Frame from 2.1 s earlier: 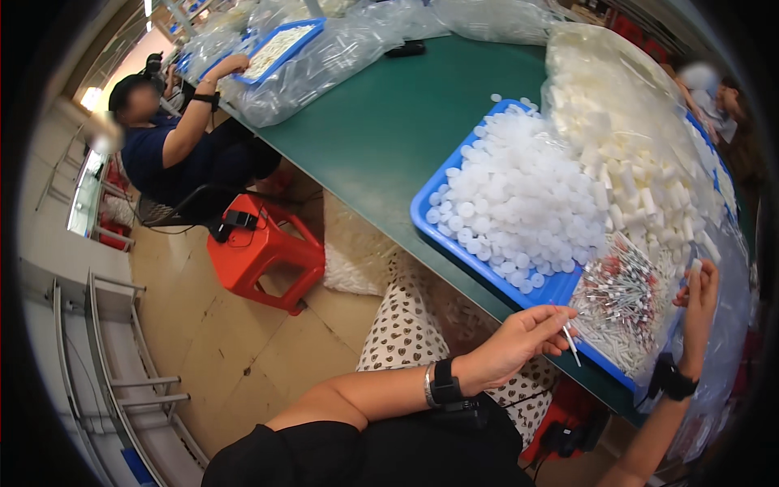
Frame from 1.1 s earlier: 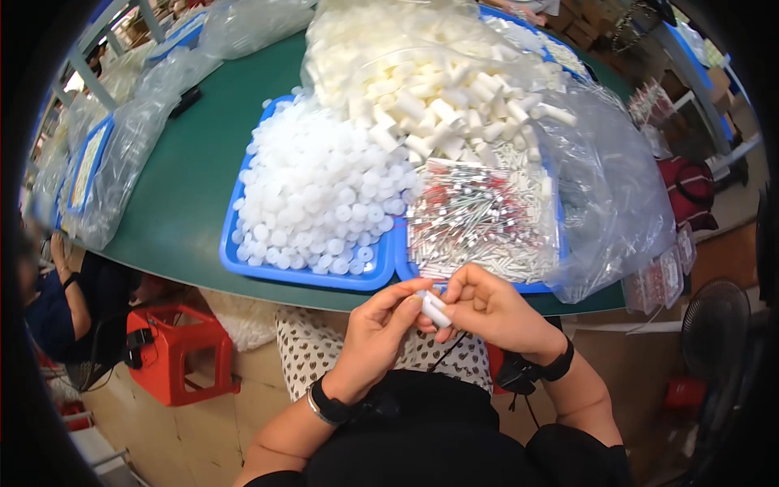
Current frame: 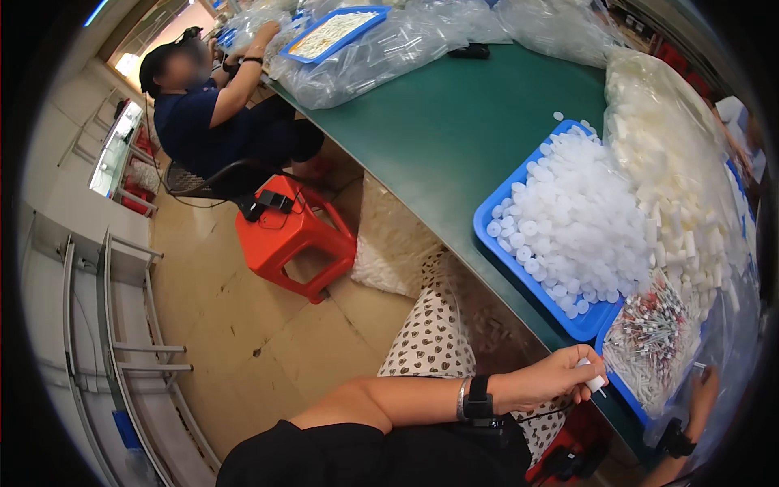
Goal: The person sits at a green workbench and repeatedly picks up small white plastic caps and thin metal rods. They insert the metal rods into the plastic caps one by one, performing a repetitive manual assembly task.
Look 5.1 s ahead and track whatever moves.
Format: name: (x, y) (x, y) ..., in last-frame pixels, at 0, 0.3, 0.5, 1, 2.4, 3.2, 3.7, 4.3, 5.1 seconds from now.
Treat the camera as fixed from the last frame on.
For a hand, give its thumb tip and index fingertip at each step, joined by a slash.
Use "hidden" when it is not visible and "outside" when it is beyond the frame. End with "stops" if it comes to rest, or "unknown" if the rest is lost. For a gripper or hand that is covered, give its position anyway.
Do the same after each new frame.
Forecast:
thin metal rod with white cap: (593, 379) (598, 380) (596, 384) (587, 378) (577, 374) (570, 370) (566, 367) (547, 368) hidden
white plastic cylinder: (594, 381) (599, 382) (599, 389) (597, 384) (585, 385) (577, 381) (568, 381) (549, 384) (516, 378)
clear plastic tube: hidden hidden (614, 406) (611, 402) hidden hidden hidden (549, 405) hidden
left hand: (601, 366)/(599, 374) (604, 372)/(601, 375) (605, 382)/(602, 380) (603, 393)/(607, 381) (588, 355)/(605, 360) (581, 355)/(603, 358) (566, 348)/(587, 354) (549, 344)/(575, 362) (518, 359)/(535, 377)
right hand: (698, 378)/(707, 368) (678, 387)/(692, 365) (602, 413)/(616, 397) (600, 405)/(617, 390) (577, 390)/(594, 375) (567, 383)/(583, 372) (558, 382)/(565, 370) (562, 376)/(533, 382) (511, 386)/(520, 374)

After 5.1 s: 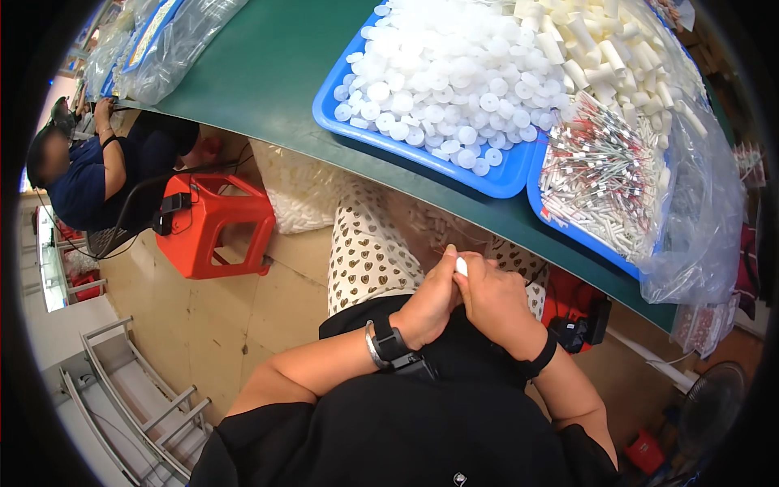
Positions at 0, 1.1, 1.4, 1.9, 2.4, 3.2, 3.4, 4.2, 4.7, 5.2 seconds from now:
round white plastic cap: hidden hidden (533, 172) (525, 203) (527, 207) (542, 229) (541, 232) (530, 221) (524, 198) (545, 222)
thin metal rod: hidden hidden (587, 224) (550, 225) (554, 231) (553, 237) (549, 237) (543, 250) (550, 222) (555, 233)
left hand: (452, 245)/(484, 258) (491, 165)/(488, 152) (530, 170)/(537, 165) (507, 185)/(529, 200) (514, 197)/(530, 199) (535, 225)/(546, 228) (534, 228)/(545, 230) (521, 209)/(532, 215) (517, 193)/(526, 183) (540, 222)/(549, 205)
right hand: (459, 278)/(464, 261) (606, 212)/(616, 202) (594, 224)/(609, 217) (565, 246)/(574, 237) (570, 251)/(578, 239) (560, 250)/(562, 248) (551, 249)/(550, 253) (597, 219)/(593, 207) (576, 249)/(584, 241) (571, 237)/(552, 230)

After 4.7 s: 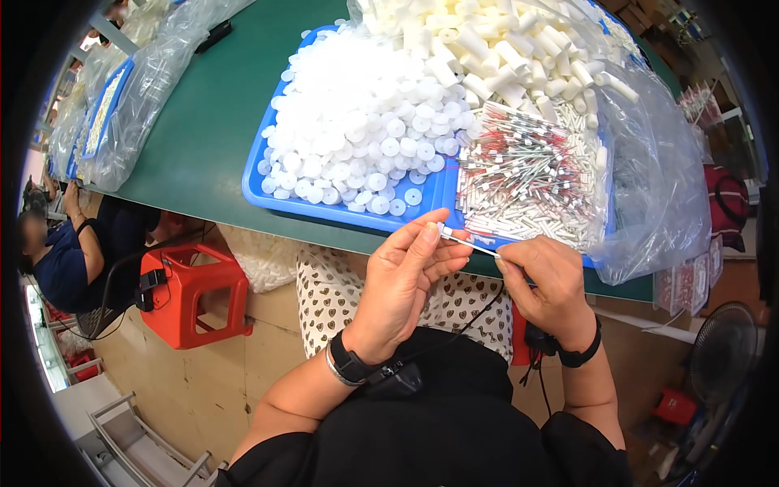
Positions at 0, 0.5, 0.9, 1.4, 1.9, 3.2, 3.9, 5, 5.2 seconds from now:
round white plastic cap: (441, 229) (467, 245) (475, 241) (501, 306) (477, 266) hidden (437, 274) (426, 267) (419, 270)
thin metal rod: (471, 245) (480, 253) (493, 264) (507, 327) (501, 289) (499, 271) hidden hidden hidden
white plastic cylinder: hidden hidden hidden hidden (493, 271) (477, 265) (456, 278) (442, 275) (436, 277)
left hand: (428, 228)/(443, 212) (459, 248)/(471, 226) (465, 236)/(477, 222) (496, 295)/(508, 290) (463, 265)/(480, 250) (461, 244)/(482, 255) (468, 285)/(474, 255) (419, 245)/(455, 231) (415, 244)/(454, 233)
right hand: (506, 263)/(509, 254) (495, 253)/(477, 251) (531, 188)/(526, 184) (575, 100)/(575, 95) (503, 290)/(508, 278) (572, 254)/(577, 230) (472, 290)/(473, 271) (429, 278)/(439, 261) (430, 282)/(438, 263)

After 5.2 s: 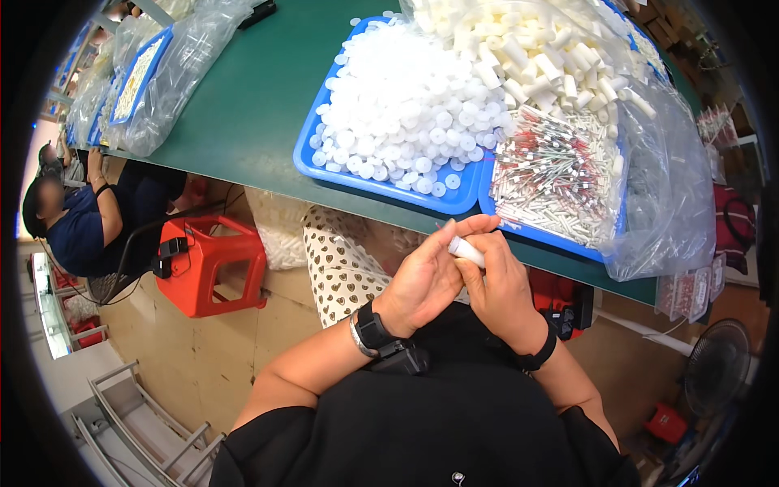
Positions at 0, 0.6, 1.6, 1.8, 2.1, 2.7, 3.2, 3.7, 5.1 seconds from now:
round white plastic cap: (455, 246) (450, 239) (432, 248) (427, 252) (429, 277) hidden hidden hidden hidden
white plastic cylinder: (470, 253) (463, 250) (445, 259) (443, 262) (443, 278) hidden hidden hidden hidden
round white plastic cap: hidden hidden hidden hidden hidden hidden hidden (474, 207) (495, 219)
thin metal rod: hidden hidden hidden hidden hidden hidden hidden (510, 194) (503, 223)
left hand: (454, 222)/(487, 216) (430, 218)/(476, 212) (416, 223)/(458, 224) (421, 229)/(455, 231) (380, 224)/(399, 227) (452, 195)/(454, 181) (457, 185)/(458, 172) (460, 198)/(483, 198) (482, 216)/(499, 215)
right hand: (463, 257)/(473, 241) (453, 258)/(458, 240) (435, 269)/(445, 246) (433, 273)/(443, 249) (438, 286)/(443, 267) (542, 215)/(539, 204) (523, 204)/(519, 198) (522, 199)/(524, 189) (508, 231)/(512, 230)

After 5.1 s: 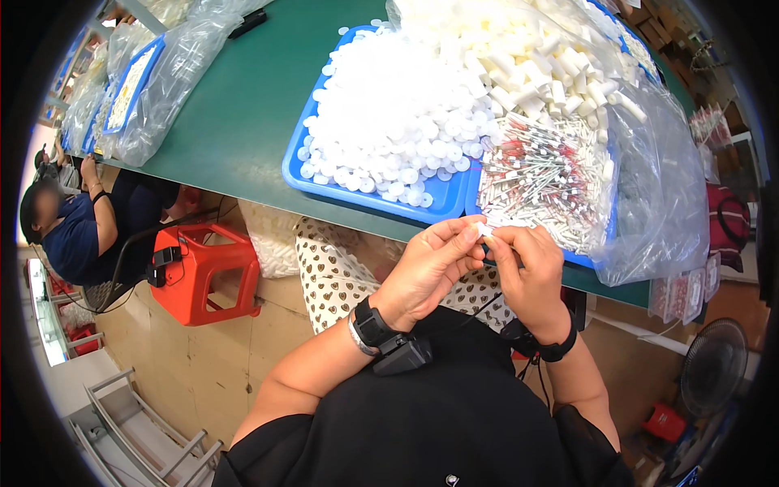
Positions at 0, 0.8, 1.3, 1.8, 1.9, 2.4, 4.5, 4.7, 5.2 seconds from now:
round white plastic cap: (481, 229) (457, 217) (463, 219) (466, 213) (464, 212) (485, 226) (491, 256) (485, 251) (468, 246)
thin metal rod: (489, 233) (479, 237) (487, 233) (495, 230) (494, 229) (497, 236) (499, 279) (502, 284) (502, 274)
left hand: (468, 226)/(485, 225) (445, 213)/(461, 212) (454, 217)/(467, 207) (454, 210)/(470, 201) (452, 210)/(467, 200) (475, 230)/(488, 214) (482, 246)/(494, 250) (478, 243)/(492, 243) (484, 250)/(487, 245)
right hand: (494, 241)/(498, 240) (533, 232)/(534, 228) (547, 227)/(549, 228) (522, 250)/(528, 245) (523, 248)/(529, 243) (513, 240)/(506, 242) (505, 270)/(498, 268) (505, 266)/(501, 261) (618, 204)/(619, 197)

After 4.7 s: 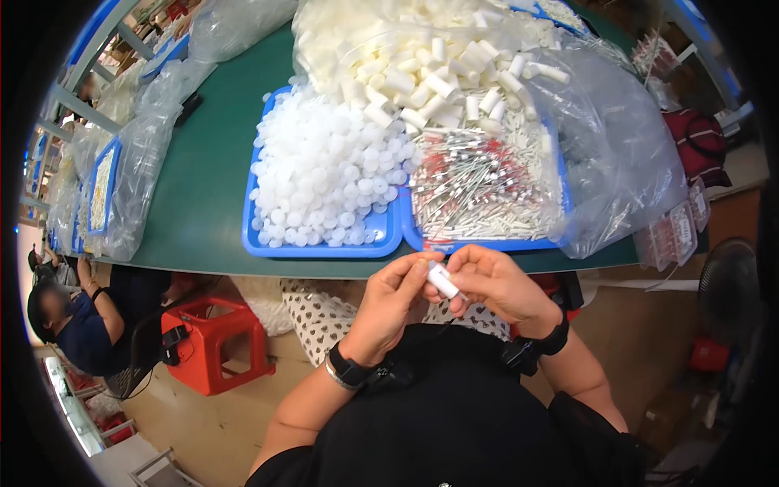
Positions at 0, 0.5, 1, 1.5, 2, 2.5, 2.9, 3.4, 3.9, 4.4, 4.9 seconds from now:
round white plastic cap: (433, 267) (412, 267) (410, 269) (416, 266) (403, 261) (412, 265) (404, 269) (386, 266) (407, 289) (407, 277) (393, 269)
thin metal rod: (458, 292) (452, 284) (448, 283) (454, 279) (439, 273) (450, 278) (445, 278) (431, 267) hidden hidden hidden
white plastic cylinder: (444, 284) (438, 278) (433, 279) (439, 275) (425, 270) (436, 273) (430, 275) (414, 266) (422, 288) (422, 276) (410, 272)
clear plastic bag of transparent tubes: (611, 158) (611, 158) (619, 135) (619, 146) (612, 147) (612, 152) (603, 146) stops
left hand: (422, 262)/(439, 256) (426, 267)/(431, 261) (421, 266)/(428, 265) (425, 260)/(436, 258) (415, 255)/(425, 256) (424, 258)/(433, 258) (415, 262)/(427, 263) (398, 257)/(409, 254) (436, 294)/(439, 255) (399, 263)/(428, 239) (378, 254)/(418, 237)
right hand: (454, 275)/(452, 271) (565, 175)/(564, 167) (602, 174)/(600, 159) (567, 109)/(570, 91) (574, 75)/(591, 64) (551, 99)/(562, 87) (555, 108)/(561, 88) (443, 281)/(444, 257) (429, 296)/(420, 284) (415, 287)/(420, 267) (401, 281)/(404, 259)

